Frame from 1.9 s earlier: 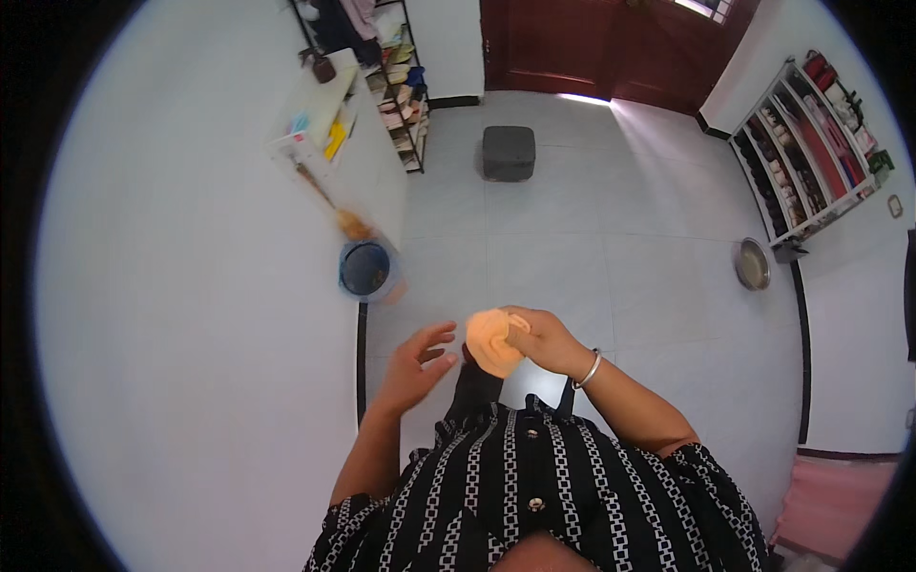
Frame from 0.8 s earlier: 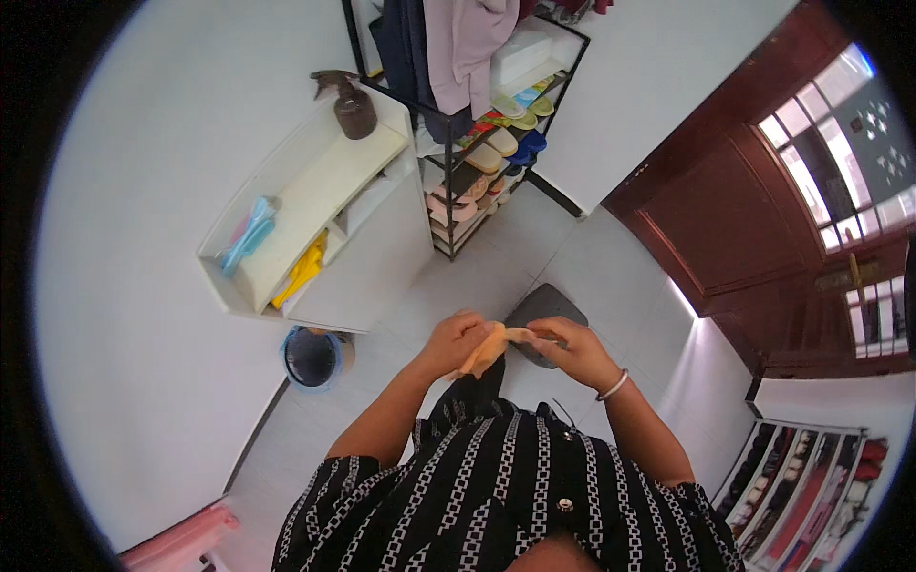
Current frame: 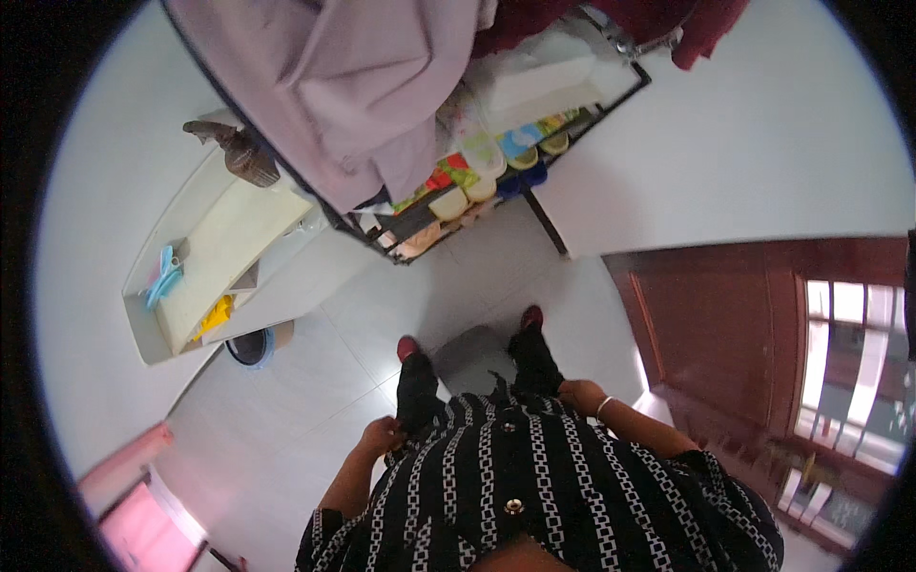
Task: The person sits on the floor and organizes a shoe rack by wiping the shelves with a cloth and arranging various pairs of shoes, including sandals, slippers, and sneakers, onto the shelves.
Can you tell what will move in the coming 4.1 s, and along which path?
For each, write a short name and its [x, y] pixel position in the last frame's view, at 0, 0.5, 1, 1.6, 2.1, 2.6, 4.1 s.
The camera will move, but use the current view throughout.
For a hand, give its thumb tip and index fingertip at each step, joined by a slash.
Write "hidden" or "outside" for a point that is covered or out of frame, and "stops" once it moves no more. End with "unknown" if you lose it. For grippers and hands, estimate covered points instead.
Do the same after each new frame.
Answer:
orange cloth: [435, 359] [456, 318] [471, 288] [466, 274] [462, 263] [492, 299] hidden
left hand: [406, 441]/[404, 432] [409, 491]/[404, 484] [458, 282]/[461, 281] [473, 359]/[471, 357] [462, 264]/[458, 259] [473, 299]/[471, 289] [601, 397]/[613, 394]
right hand: [561, 397]/[562, 394] [586, 392]/[579, 387] [468, 341]/[466, 338] [502, 344]/[503, 344] [486, 254]/[481, 244] [503, 299]/[497, 292] [547, 334]/[538, 335]

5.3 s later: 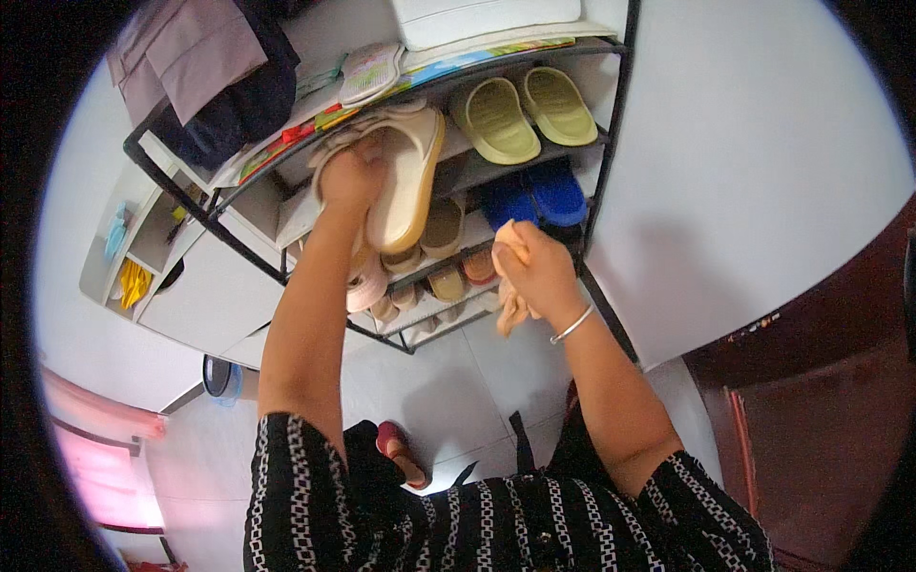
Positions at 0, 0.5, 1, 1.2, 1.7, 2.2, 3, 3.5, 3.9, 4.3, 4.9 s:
orange cloth: [510, 279] [527, 328] [565, 184] [550, 177] [544, 371] [496, 405] [382, 338] [454, 477] [489, 431] [486, 280] [501, 421]
pair of cream bow slippers: [384, 174] [459, 374] [471, 394] stops
green slide sandal: [495, 120] [495, 120] [490, 131] [496, 156] [474, 271] [482, 432] stops
green slide sandal: [558, 106] [558, 106] [543, 108] [553, 114] [556, 239] [550, 309] [540, 388] stops
pale pink slipper: [329, 276] [329, 276] [329, 276] [329, 276] [329, 276] [329, 276] [347, 288] [377, 382] [396, 422] [391, 436] [391, 436]
pale pink slipper: [365, 283] [365, 283] [365, 283] [365, 283] [365, 283] [365, 283] [367, 306] [414, 391] [442, 436] [452, 440] [452, 440]
beige strap clog: [382, 256] [382, 256] [382, 256] [382, 256] [382, 256] [382, 256] [382, 256] [382, 256] [382, 256] [408, 254] [418, 356]
beige strap clog: [441, 226] [441, 226] [441, 226] [441, 226] [441, 226] [441, 226] [441, 226] [441, 226] [441, 226] [451, 237] [467, 338]
left hand: [379, 161]/[375, 144] [462, 381]/[464, 373] [497, 142]/[496, 127] [513, 119]/[511, 101] [511, 324]/[515, 276] [414, 352]/[414, 339] [367, 307]/[372, 304] [408, 423]/[409, 409] [390, 427]/[384, 417] [403, 259]/[385, 245] [423, 400]/[403, 380]
right hand: [501, 249]/[515, 242] [501, 290]/[517, 289] [539, 125]/[550, 114] [511, 122]/[514, 111] [523, 300]/[532, 273] [466, 370]/[467, 362] [363, 286]/[363, 286] [426, 439]/[427, 423] [449, 410]/[458, 398] [467, 238]/[477, 231] [496, 381]/[501, 355]

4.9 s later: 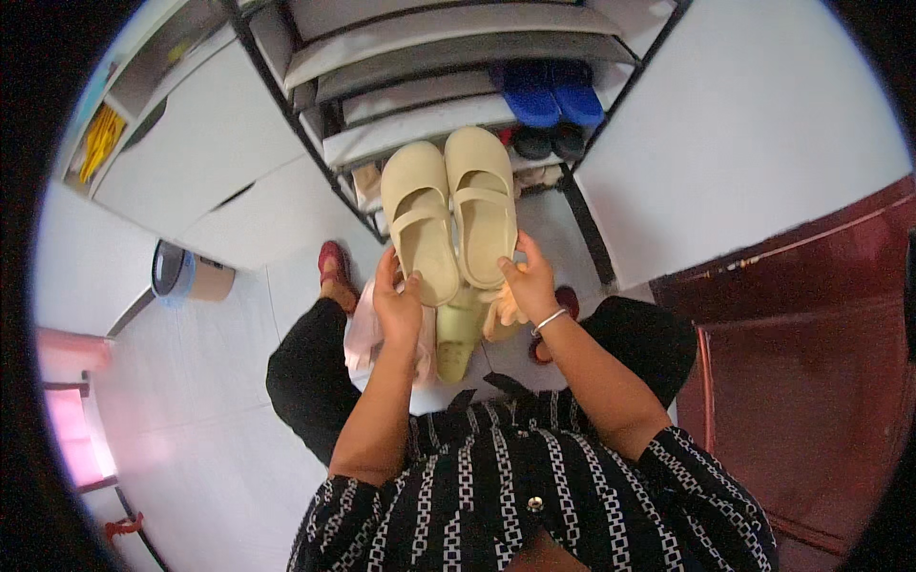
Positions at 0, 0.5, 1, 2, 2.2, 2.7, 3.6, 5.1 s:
orange cloth: [504, 307] [520, 311] [571, 144] [510, 280] [466, 218] [451, 193] [520, 326] [579, 289]
beige strap clog: [421, 217] [440, 308] stops
beige strap clog: [481, 203] [498, 291] stops
blue slipper: [528, 94] [528, 94] [525, 76] [493, 194] stops
blue slipper: [575, 93] [575, 93] [567, 75] [577, 231] stops
pair of beige buckle sandals: [381, 170] [381, 170] [381, 170] [381, 170] [381, 170] [405, 204] [448, 263] [461, 243]
pair of leopard print slippers: [442, 154] [442, 154] [442, 154] [442, 154] [442, 154] [438, 145] [506, 260] hidden
hot pink slipper with orange sole: [480, 139] [480, 139] [480, 139] [480, 139] [480, 139] [480, 139] [480, 139] [512, 235]
hot pink slipper with orange sole: [478, 150] [478, 150] [478, 150] [478, 150] [478, 150] [478, 150] [478, 150] [481, 243]
pair of black slippers: [548, 142] [548, 142] [548, 142] [548, 142] [548, 142] [548, 142] [548, 142] [573, 219]
left hand: [416, 276]/[395, 248] [410, 298]/[395, 280] [515, 98]/[516, 116] [426, 226]/[424, 221] [379, 191]/[366, 197] [392, 167]/[393, 169] [447, 288]/[429, 278] [502, 265]/[500, 264]
right hand: [504, 259]/[513, 231] [509, 263]/[518, 246] [585, 98]/[579, 114] [509, 238]/[505, 238] [473, 181]/[473, 184] [443, 156]/[448, 158] [514, 296]/[517, 279] [575, 243]/[589, 236]

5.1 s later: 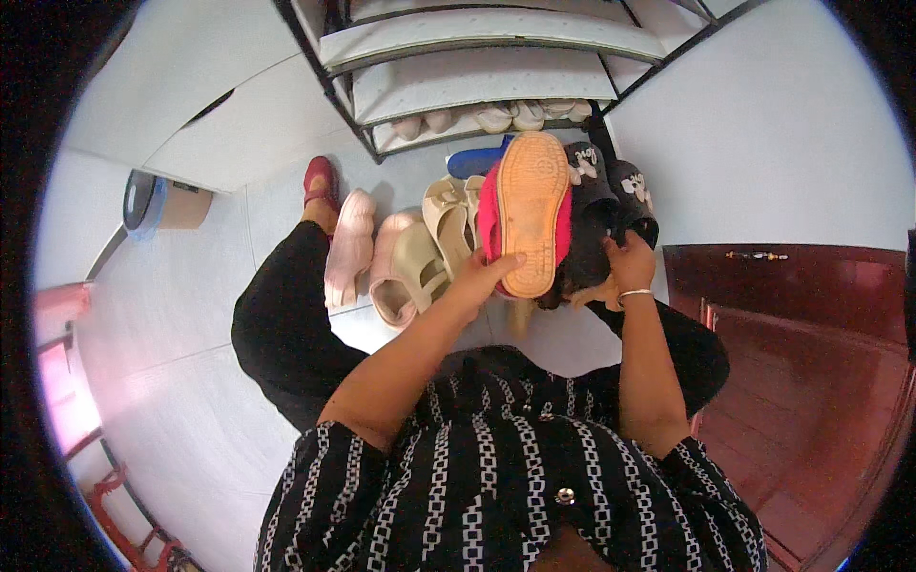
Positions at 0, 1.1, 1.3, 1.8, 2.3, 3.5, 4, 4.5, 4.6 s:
orange cloth: [598, 293] [393, 238] [524, 221] [530, 173] [550, 206] [575, 173] [566, 96] [607, 137] [611, 137]
hot pink slipper with orange sole: [532, 212] [218, 296] stops
hot pink slipper with orange sole: [494, 214] [235, 247] stops
pair of black slippers: [607, 207] [255, 220] stops
pair of beige heeled sandals: [422, 123] [422, 123] [422, 123] [420, 131] [417, 139] [468, 261] stops
white sneaker sandal: [492, 117] [492, 117] [492, 117] [492, 117] [493, 139] [510, 208] stops
white sneaker sandal: [527, 114] [527, 114] [527, 114] [529, 124] [531, 133] [567, 216] stops
cream heeled sandal: [557, 109] [557, 109] [557, 109] [561, 122] [566, 135] [607, 270] stops
cream heeled sandal: [580, 109] [580, 109] [580, 109] [580, 109] [580, 109] [580, 109] [591, 104] [601, 99] [606, 100]
white patterned shelf liner: [479, 77] [479, 77] [479, 77] [479, 77] [479, 77] [479, 77] [546, 27] [549, 47] [546, 42]
left hand: [518, 256]/[514, 249] [323, 224]/[336, 225] [412, 194]/[405, 179] [437, 141]/[427, 125] [430, 182]/[424, 170] [511, 157]/[511, 149] [505, 61]/[520, 73] [512, 67]/[525, 72] [512, 67]/[523, 72]
right hand: [606, 239]/[623, 233] [387, 202]/[393, 202] [506, 180]/[508, 175] [518, 138]/[518, 120] [528, 158]/[536, 163] [577, 136]/[581, 129] [570, 77]/[573, 79] [614, 124]/[617, 122] [616, 120]/[617, 119]

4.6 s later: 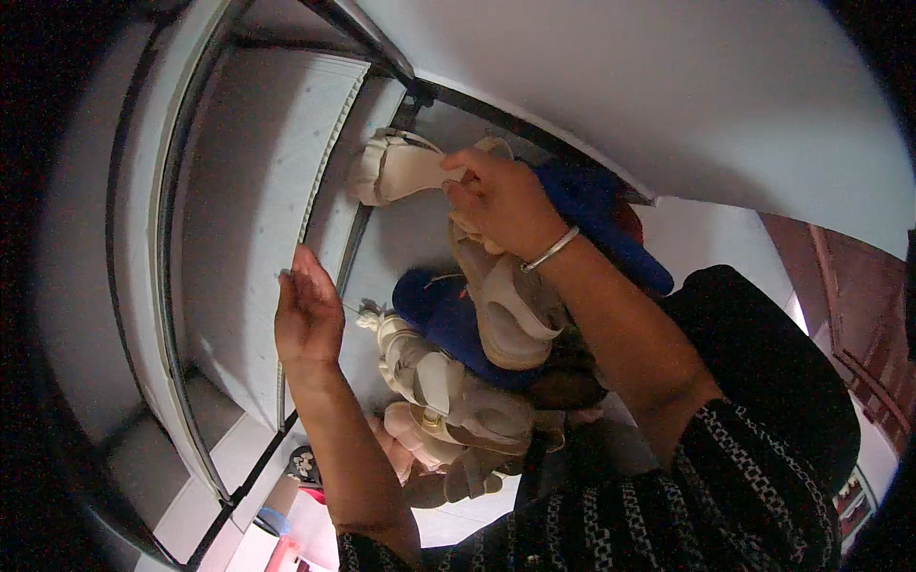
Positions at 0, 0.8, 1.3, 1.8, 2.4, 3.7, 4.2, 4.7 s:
orange cloth: [469, 226] [387, 159] [332, 117] [300, 225] hidden hidden hidden hidden
cream heeled sandal: [408, 167] [404, 188] stops
white patterned shelf liner: [258, 200] [315, 215] [317, 282] stops
left hand: [281, 277]/[295, 253] [293, 286]/[254, 263] [300, 280]/[260, 261] [325, 393]/[282, 393] [334, 390]/[287, 379] [338, 281]/[331, 270] [348, 274]/[339, 258] [339, 313]/[328, 293]
right hand: [451, 187]/[453, 168] [255, 103]/[249, 76] [357, 126]/[342, 84] [266, 314]/[259, 279] [256, 249]/[257, 229] [319, 275]/[310, 256] [332, 191]/[328, 163] [344, 172]/[341, 143]

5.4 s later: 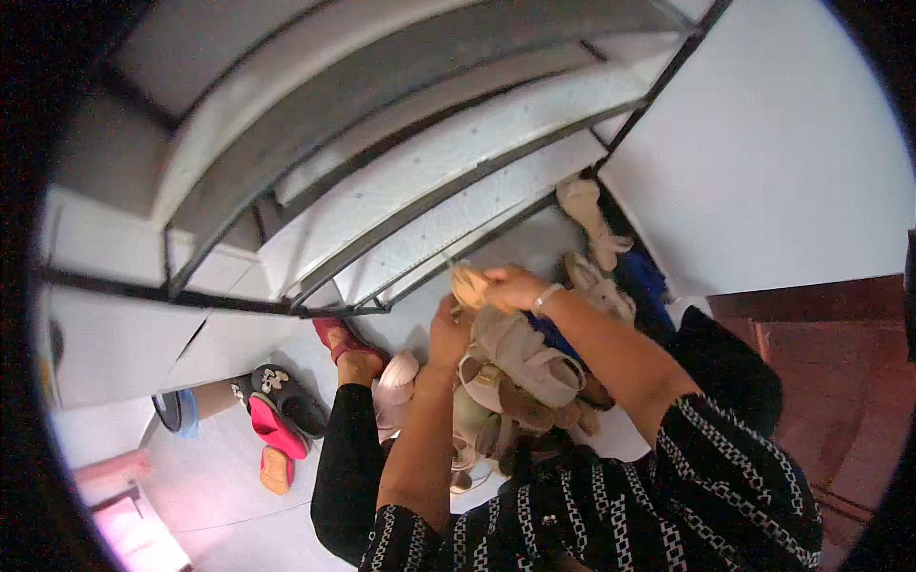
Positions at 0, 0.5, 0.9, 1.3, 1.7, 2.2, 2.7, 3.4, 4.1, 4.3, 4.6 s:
orange cloth: [469, 286] [510, 315] [506, 293] [516, 311] [506, 301] [490, 309] [502, 303] [474, 243] [548, 296] stops
narrow white foam board: [422, 112] [422, 112] [445, 129] [457, 133] [454, 133] [427, 144] [435, 143] [438, 277] [499, 256] [504, 255] [513, 249]
wide white patterned shelf board: [437, 160] [437, 160] [437, 160] [437, 160] [437, 160] [437, 160] [437, 160] [437, 160] [429, 197] [433, 191] [436, 180]
left hand: [465, 312]/[457, 297] [427, 321]/[420, 289] [348, 194]/[328, 164] [365, 170]/[347, 130] [367, 189]/[340, 145] [361, 194]/[353, 153] [371, 197]/[352, 153] [410, 335]/[385, 283] [407, 242]/[383, 204] [395, 241]/[378, 200] [391, 232]/[380, 195]
right hand: [475, 290]/[470, 285] [539, 315]/[521, 295] [526, 302]/[511, 286] [539, 329]/[531, 305] [530, 316]/[523, 293] [518, 326]/[511, 305] [529, 318]/[521, 297] [501, 248]/[500, 225] [543, 250]/[543, 259] [547, 254]/[548, 262] [552, 254]/[553, 261]

